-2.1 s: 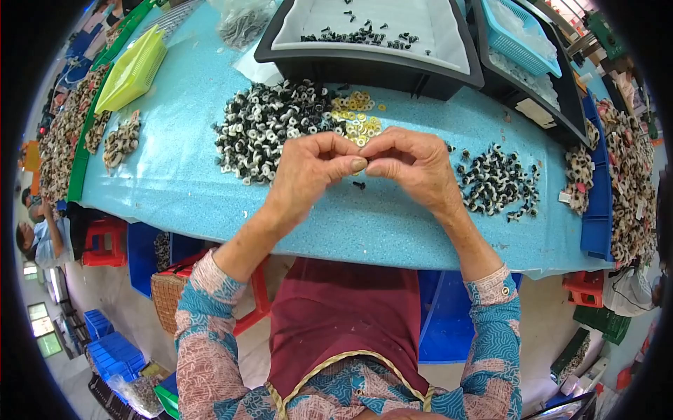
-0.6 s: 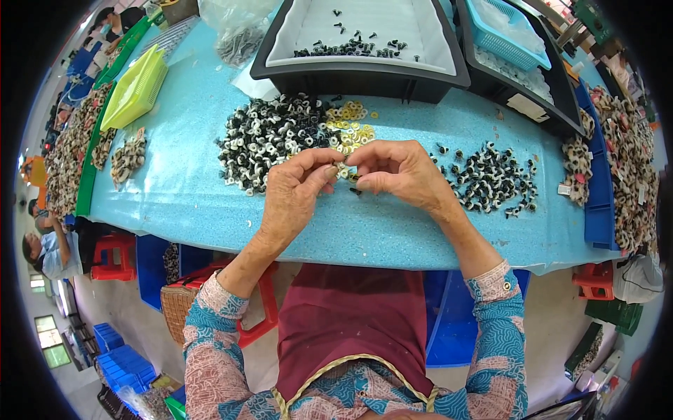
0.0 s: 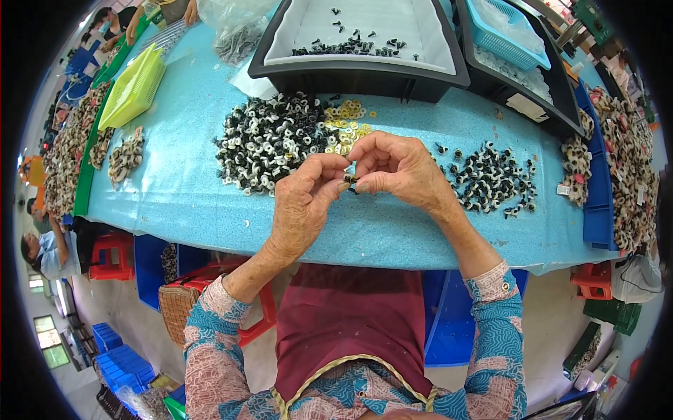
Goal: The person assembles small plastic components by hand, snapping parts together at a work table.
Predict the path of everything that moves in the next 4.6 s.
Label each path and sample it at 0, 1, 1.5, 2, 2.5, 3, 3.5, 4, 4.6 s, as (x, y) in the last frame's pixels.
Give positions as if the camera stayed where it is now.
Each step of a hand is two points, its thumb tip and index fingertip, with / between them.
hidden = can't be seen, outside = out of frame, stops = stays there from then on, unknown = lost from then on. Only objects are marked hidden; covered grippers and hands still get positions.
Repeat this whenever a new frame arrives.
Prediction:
small black plastic pin: (350, 180) (424, 128) hidden hidden hidden hidden hidden hidden hidden
small black plastic pin: (366, 161) (366, 161) (366, 161) (371, 159) (391, 133) (401, 122) (379, 146) (382, 151) (375, 163)
left hand: (343, 185)/(345, 166) (346, 209)/(335, 193) (327, 203)/(312, 191) (308, 196)/(304, 193) (358, 163)/(358, 160) (379, 152)/(376, 146) (370, 139)/(371, 141) (372, 148)/(373, 146) (328, 157)/(315, 135)
right hand: (356, 186)/(351, 160) (428, 128)/(425, 127) (457, 166)/(455, 152) (387, 154)/(379, 149) (394, 131)/(391, 123) (403, 124)/(401, 116) (385, 150)/(382, 142) (387, 154)/(383, 144) (381, 162)/(376, 155)

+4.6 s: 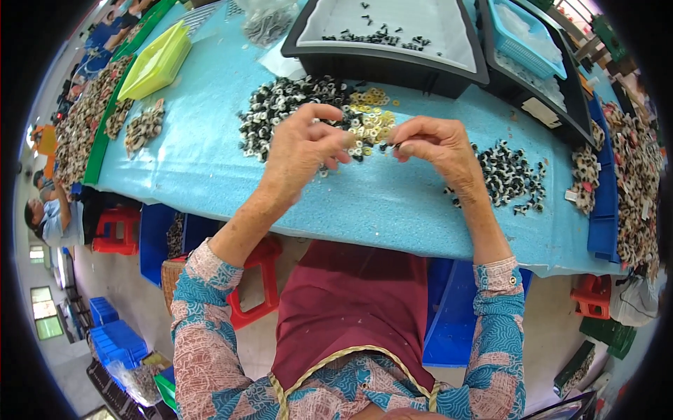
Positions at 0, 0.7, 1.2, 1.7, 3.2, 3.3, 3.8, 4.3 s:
small black plastic pin: (396, 146) (386, 154) (369, 167) (372, 159) hidden hidden hidden hidden
small black plastic pin: hidden hidden hidden hidden (397, 119) (399, 119) (394, 126) (390, 136)
left hand: (351, 139)/(340, 118) (338, 166)/(334, 159) (361, 167)/(358, 164) (334, 179)/(329, 167) (359, 151)/(359, 144) (365, 161)/(366, 151) (362, 155)/(366, 150) (375, 130)/(376, 128)
right hand: (401, 149)/(397, 142) (392, 160)/(390, 146) (376, 176)/(370, 162) (372, 163)/(369, 153) (403, 124)/(399, 116) (404, 124)/(401, 117) (399, 130)/(398, 122) (397, 139)/(395, 133)

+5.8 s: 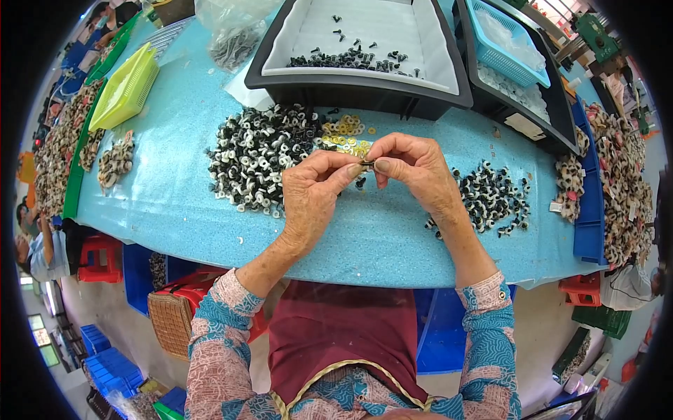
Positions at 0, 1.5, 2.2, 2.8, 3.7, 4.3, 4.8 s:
small black plastic pin: (368, 164) (374, 156) (364, 164) (419, 125) hidden hidden hidden
left hand: (357, 167)/(357, 162) (341, 187)/(346, 180) (356, 161)/(356, 153) (342, 154)/(330, 129) (302, 179)/(296, 174) (323, 176)/(326, 171) (333, 170)/(338, 165)
right hand: (374, 166)/(369, 159) (378, 159)/(374, 154) (371, 170)/(364, 154) (423, 124)/(414, 121) (371, 170)/(367, 164) (372, 173)/(366, 165) (365, 189)/(364, 179)

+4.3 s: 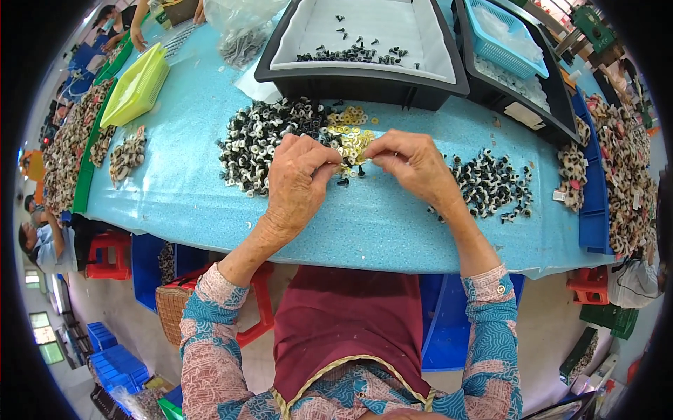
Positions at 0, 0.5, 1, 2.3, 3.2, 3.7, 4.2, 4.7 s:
small black plastic pin: (361, 171) (364, 174) (393, 142) (380, 156) (380, 155) (377, 175) (382, 159) (382, 155)
left hand: (329, 164)/(332, 158) (339, 158)/(343, 153) (354, 159)/(357, 151) (372, 156)/(370, 155) (375, 160)/(372, 148) (378, 183)/(358, 155) (380, 167)/(373, 161) (363, 145)/(364, 140)
right hand: (376, 161)/(371, 153) (370, 177)/(369, 167) (394, 144)/(390, 136) (383, 163)/(379, 152) (383, 159)/(382, 148) (379, 179)/(375, 170) (386, 159)/(385, 154) (386, 157)/(384, 147)

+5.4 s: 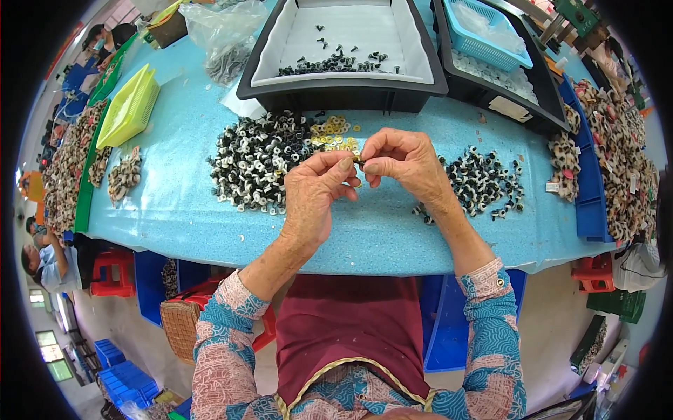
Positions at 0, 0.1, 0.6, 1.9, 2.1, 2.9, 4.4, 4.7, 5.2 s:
small black plastic pin: (361, 164) (361, 161) hidden (350, 180) (350, 180) (381, 138) hidden hidden hidden
small black plastic pin: (331, 195) (331, 195) (331, 195) (331, 195) (331, 195) (331, 195) (378, 132) (375, 147) (359, 176)
left hand: (345, 158)/(352, 157) (345, 155)/(353, 156) (359, 189)/(352, 188) (342, 176)/(342, 180) (342, 176)/(343, 182) (322, 199)/(313, 200) (356, 187)/(356, 180) (353, 177)/(350, 173) (348, 175)/(342, 166)
right hand: (365, 168)/(366, 160) (365, 165)/(366, 158) (363, 197)/(353, 185) (356, 185)/(354, 177) (357, 185)/(350, 173) (379, 136)/(377, 137) (382, 129)/(376, 125) (380, 153)/(378, 147) (365, 182)/(361, 171)

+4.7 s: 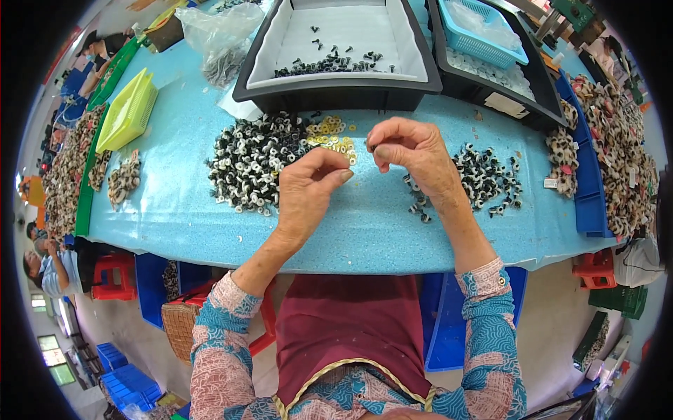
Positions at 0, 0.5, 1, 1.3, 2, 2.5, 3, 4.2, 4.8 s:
small black plastic pin: (370, 146) (356, 175) (356, 188) (353, 178) (356, 171) (347, 179) (345, 190) hidden hidden
small white washer: hidden hidden hidden hidden (315, 186) (334, 176) (344, 189) hidden hidden
left hand: (350, 176)/(346, 172) (344, 174)/(339, 166) (353, 185)/(342, 171) (327, 177)/(308, 166) (313, 194)/(317, 183) (326, 169)/(328, 169) (340, 178)/(336, 171) (290, 199)/(282, 196) (302, 198)/(296, 193)
right hand: (376, 152)/(374, 146) (361, 181)/(357, 170) (360, 194)/(349, 182) (360, 181)/(352, 174) (362, 178)/(358, 169) (354, 182)/(348, 172) (350, 189)/(339, 174) (344, 167)/(339, 161) (346, 157)/(340, 150)

